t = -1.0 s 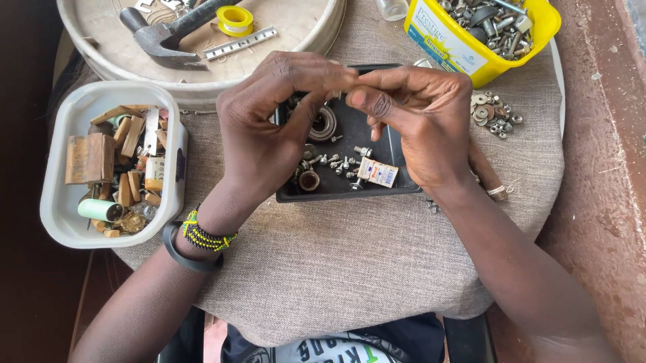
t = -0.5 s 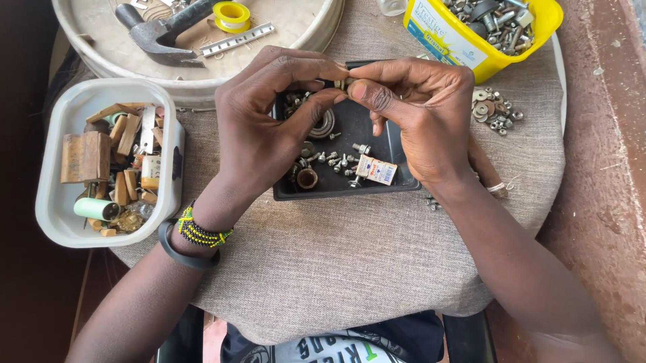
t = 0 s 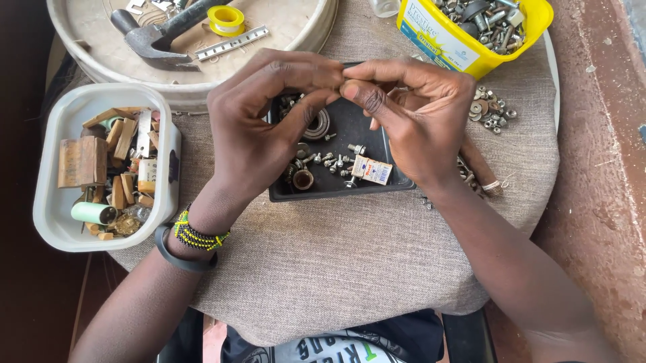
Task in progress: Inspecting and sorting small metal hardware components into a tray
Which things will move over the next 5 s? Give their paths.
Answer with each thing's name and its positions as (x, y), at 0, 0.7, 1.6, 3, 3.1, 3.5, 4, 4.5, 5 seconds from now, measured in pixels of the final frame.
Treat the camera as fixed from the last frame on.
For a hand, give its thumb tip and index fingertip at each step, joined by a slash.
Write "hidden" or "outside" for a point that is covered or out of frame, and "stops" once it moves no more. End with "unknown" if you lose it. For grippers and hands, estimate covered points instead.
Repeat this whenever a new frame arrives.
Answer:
small bolt with washer: (340, 89) (332, 80) (333, 79) (331, 81) (337, 70) (335, 79) (334, 79) (337, 92) (401, 75)
left hand: (336, 85)/(336, 88) (328, 82)/(331, 72) (292, 63)/(326, 50) (324, 81)/(340, 72) (324, 87)/(340, 58) (324, 79)/(337, 74) (340, 86)/(337, 71) (334, 80)/(337, 82) (331, 80)/(339, 85)
right hand: (344, 82)/(348, 70) (340, 79)/(343, 78) (348, 75)/(343, 83) (343, 78)/(343, 84) (347, 69)/(349, 75) (344, 75)/(345, 78) (346, 74)/(349, 76) (344, 82)/(348, 89) (345, 77)/(342, 92)

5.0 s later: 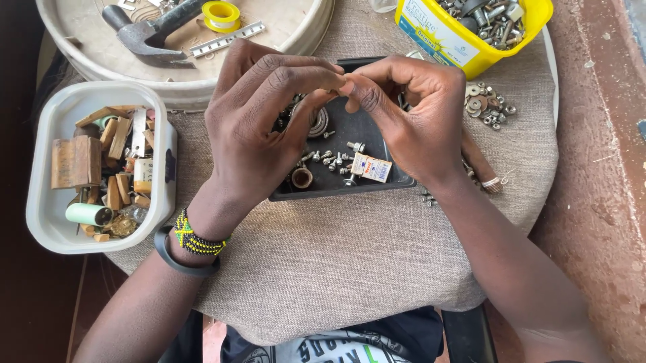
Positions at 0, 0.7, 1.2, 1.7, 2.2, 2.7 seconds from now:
small bolt with washer: (402, 73) (494, 48) (458, 156) hidden hidden hidden
silver hex bolt with nut: (355, 146) (355, 146) (355, 146) (355, 146) (343, 142) (327, 44)
small printed cardboard box: (370, 167) (370, 167) (370, 167) (370, 167) (345, 164) (334, 155)
left hand: (331, 79)/(339, 84) (334, 82)/(322, 83) (339, 96)/(333, 99) (258, 64)/(286, 80) (275, 93)/(287, 99) (323, 75)/(302, 27)
right hand: (345, 76)/(342, 91) (513, 40)/(509, 50) (468, 160)/(466, 148) (359, 149)/(351, 133) (349, 147)/(361, 134) (330, 48)/(327, 31)

